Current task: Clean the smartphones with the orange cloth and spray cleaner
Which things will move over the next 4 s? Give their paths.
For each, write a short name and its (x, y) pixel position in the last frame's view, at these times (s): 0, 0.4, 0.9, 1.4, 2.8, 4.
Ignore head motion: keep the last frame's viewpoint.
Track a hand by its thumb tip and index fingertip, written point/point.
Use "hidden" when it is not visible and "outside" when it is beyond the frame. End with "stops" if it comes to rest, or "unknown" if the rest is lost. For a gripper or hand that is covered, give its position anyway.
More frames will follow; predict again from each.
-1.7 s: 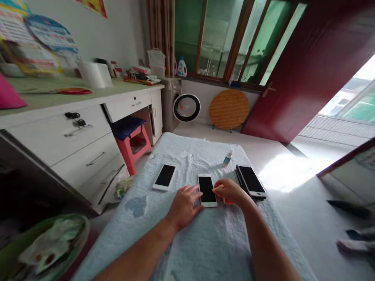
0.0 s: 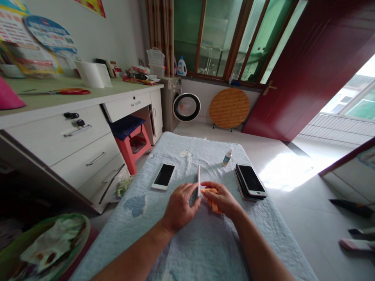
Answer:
orange cloth: (213, 200) (214, 200) (211, 195) (205, 193) (207, 199) (204, 192)
right hand: (204, 192)/(201, 186) (204, 191)/(203, 186) (204, 190)/(207, 191) (205, 188)/(201, 189) (212, 208)/(201, 197) (204, 195)/(201, 191)

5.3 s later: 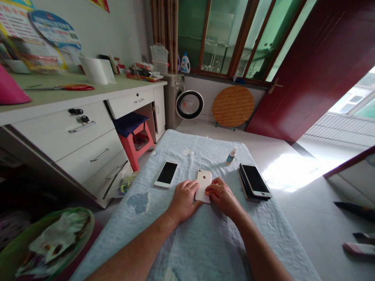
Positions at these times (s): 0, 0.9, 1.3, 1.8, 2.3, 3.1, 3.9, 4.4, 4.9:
orange cloth: (209, 193) (209, 195) (208, 179) (208, 186) (208, 175) (199, 181) (202, 174) (209, 175) (203, 182)
right hand: (211, 193)/(206, 194) (212, 196)/(206, 198) (210, 177)/(206, 177) (209, 185)/(205, 186) (209, 172)/(206, 173) (201, 178)/(197, 180) (202, 170)/(198, 171) (210, 171)/(207, 172) (204, 180)/(200, 181)

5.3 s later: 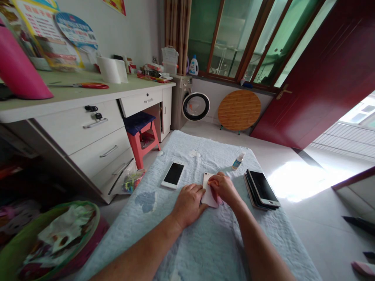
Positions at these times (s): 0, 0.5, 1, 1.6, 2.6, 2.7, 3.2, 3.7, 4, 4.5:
orange cloth: (213, 185) (208, 188) (206, 179) (211, 179) (210, 181) (211, 179) (207, 178) hidden hidden hidden
left hand: (210, 205)/(207, 195) (209, 206)/(209, 194) (209, 205)/(208, 195) (209, 204)/(208, 196) (210, 205)/(208, 195) (209, 205)/(208, 195) (209, 205)/(207, 194) (208, 203)/(201, 179) (204, 202)/(201, 177) (208, 203)/(207, 178)
right hand: (213, 182)/(209, 183) (210, 185)/(205, 186) (207, 174)/(203, 176) (214, 172)/(211, 174) (212, 179)/(208, 181) (212, 177)/(208, 179) (207, 173)/(203, 175) (203, 184)/(201, 187) (203, 199)/(201, 203) unknown

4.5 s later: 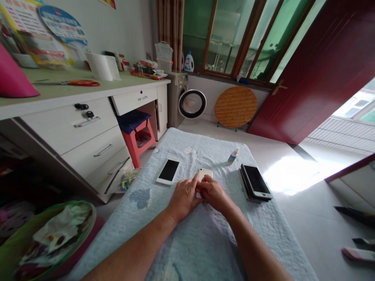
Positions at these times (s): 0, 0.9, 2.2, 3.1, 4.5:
left hand: (202, 198)/(202, 174) (200, 198)/(201, 176) (194, 189)/(202, 180) (196, 192)/(203, 184) (196, 193)/(203, 184)

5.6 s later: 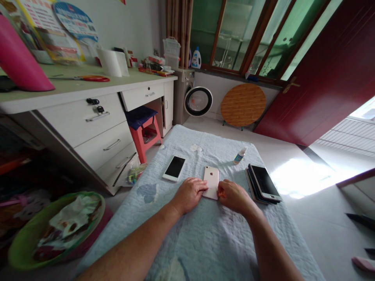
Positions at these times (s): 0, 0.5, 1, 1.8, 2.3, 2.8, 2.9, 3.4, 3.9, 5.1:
orange cloth: (220, 194) (215, 191) (213, 180) (216, 176) (219, 174) (218, 192) (219, 197) (218, 194) (217, 171) hidden
left hand: (204, 191)/(210, 190) (205, 190)/(211, 190) (203, 190)/(209, 180) (206, 197)/(209, 184) (208, 198)/(208, 184) (207, 197)/(208, 184) (206, 197)/(208, 184) (207, 197)/(208, 184) (208, 197)/(210, 183) (205, 196)/(202, 168)
right hand: (223, 195)/(221, 195) (213, 191)/(211, 191) (212, 180)/(209, 180) (217, 175)/(213, 175) (217, 171)/(216, 171) (217, 189)/(216, 190) (217, 193)/(216, 193) (217, 193)/(215, 193) (217, 170)/(216, 170) (203, 173)/(202, 175)

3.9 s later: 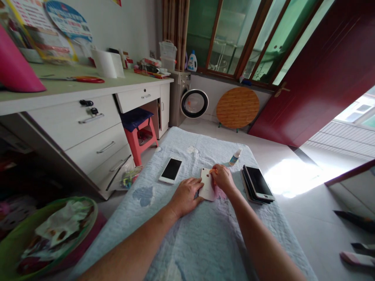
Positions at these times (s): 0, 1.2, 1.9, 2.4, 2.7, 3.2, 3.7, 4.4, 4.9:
orange cloth: (213, 173) hidden hidden (202, 171) (206, 177) (210, 189) (206, 171) (207, 196) (214, 186)
left hand: (204, 199)/(206, 185) (201, 198)/(199, 170) (197, 196)/(196, 168) (203, 198)/(198, 169) (203, 198)/(200, 172) (204, 199)/(204, 183) stops
right hand: (213, 172)/(212, 172) (200, 175)/(199, 177) (201, 195)/(196, 198) (202, 170)/(199, 172) (207, 177)/(204, 178) (211, 189)/(207, 189) (207, 170)/(204, 171) (209, 196)/(205, 196) (215, 186)/(211, 187)

